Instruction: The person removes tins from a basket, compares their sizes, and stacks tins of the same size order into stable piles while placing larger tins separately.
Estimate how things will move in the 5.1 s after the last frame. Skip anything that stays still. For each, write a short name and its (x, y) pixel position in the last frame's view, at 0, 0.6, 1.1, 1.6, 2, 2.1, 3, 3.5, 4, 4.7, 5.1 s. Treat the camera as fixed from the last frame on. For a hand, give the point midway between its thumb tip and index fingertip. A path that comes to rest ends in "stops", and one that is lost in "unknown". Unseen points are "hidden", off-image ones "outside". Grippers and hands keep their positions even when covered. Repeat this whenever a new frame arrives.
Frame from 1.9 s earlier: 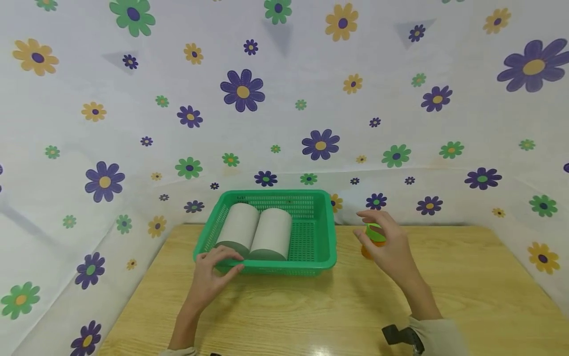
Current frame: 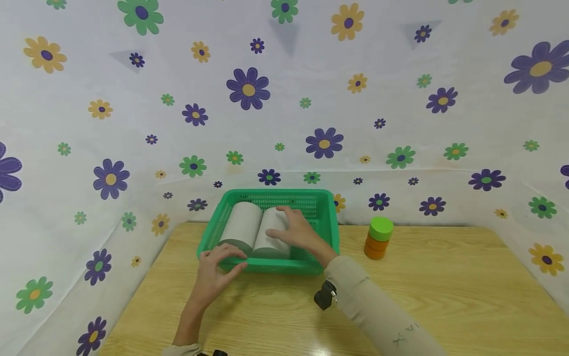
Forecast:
white cylindrical tin: (273, 234) (273, 234) (274, 234) (274, 234) (274, 234) (274, 233) (288, 223) (292, 216) (300, 220) (320, 234) (338, 244)
right hand: (274, 217) (276, 214) (279, 217) (279, 219) (280, 220) (280, 220) (298, 206) (303, 200) (311, 205) (335, 219) (355, 229)

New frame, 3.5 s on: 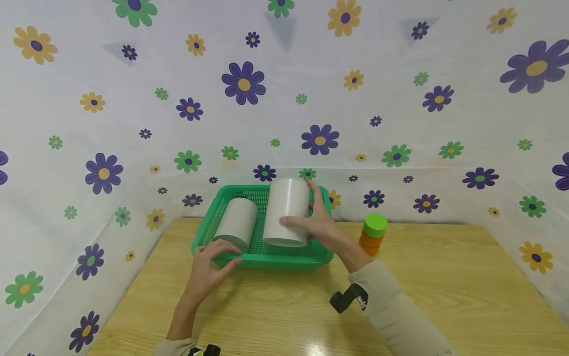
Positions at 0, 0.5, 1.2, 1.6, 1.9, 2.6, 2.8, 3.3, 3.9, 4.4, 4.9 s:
white cylindrical tin: (287, 213) (294, 217) (315, 231) (332, 241) (347, 248) (400, 234) (415, 228) (450, 221) (455, 224) (439, 236) (429, 241)
right hand: (298, 197) (306, 202) (330, 217) (349, 226) (363, 233) (418, 227) (431, 223) (466, 217) (467, 217) (444, 226) (433, 232)

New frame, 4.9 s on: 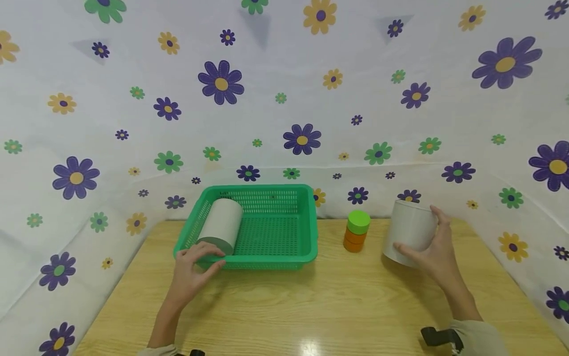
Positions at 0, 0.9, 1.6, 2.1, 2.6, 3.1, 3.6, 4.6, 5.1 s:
white cylindrical tin: (410, 232) (405, 233) (398, 230) stops
right hand: (414, 224) (403, 226) (396, 229) (401, 224) (407, 218) (394, 220) (363, 226) (289, 210) (258, 201)

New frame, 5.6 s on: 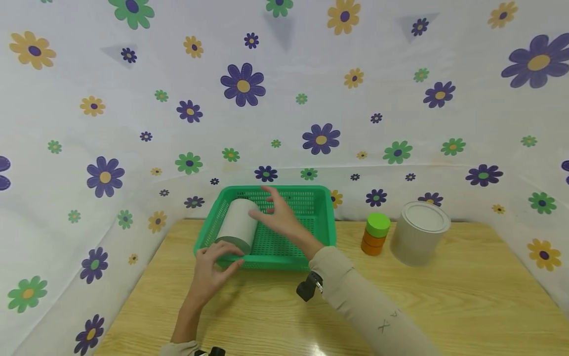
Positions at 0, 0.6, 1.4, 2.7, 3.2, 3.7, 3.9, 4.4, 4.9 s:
white cylindrical tin: (237, 226) (237, 226) (239, 226) (250, 215) (259, 212) (268, 214) (272, 216) (290, 221) (309, 233)
right hand: (259, 197) (250, 203) (244, 208) (259, 195) (270, 191) (279, 193) (284, 194) (304, 202) (326, 213)

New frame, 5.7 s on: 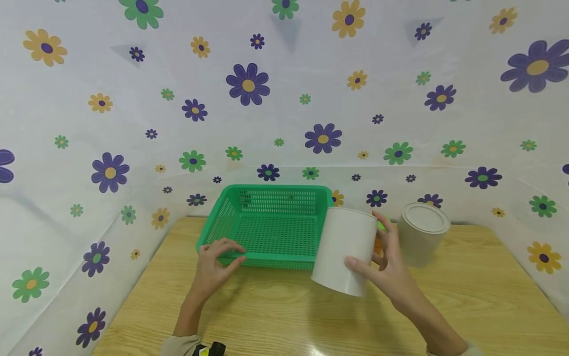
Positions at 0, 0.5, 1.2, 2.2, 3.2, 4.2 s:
white cylindrical tin: (345, 251) (366, 267) (398, 286) (432, 292) (440, 281) (432, 277)
right hand: (361, 231) (380, 247) (409, 266) (439, 278) (440, 283) (430, 276)

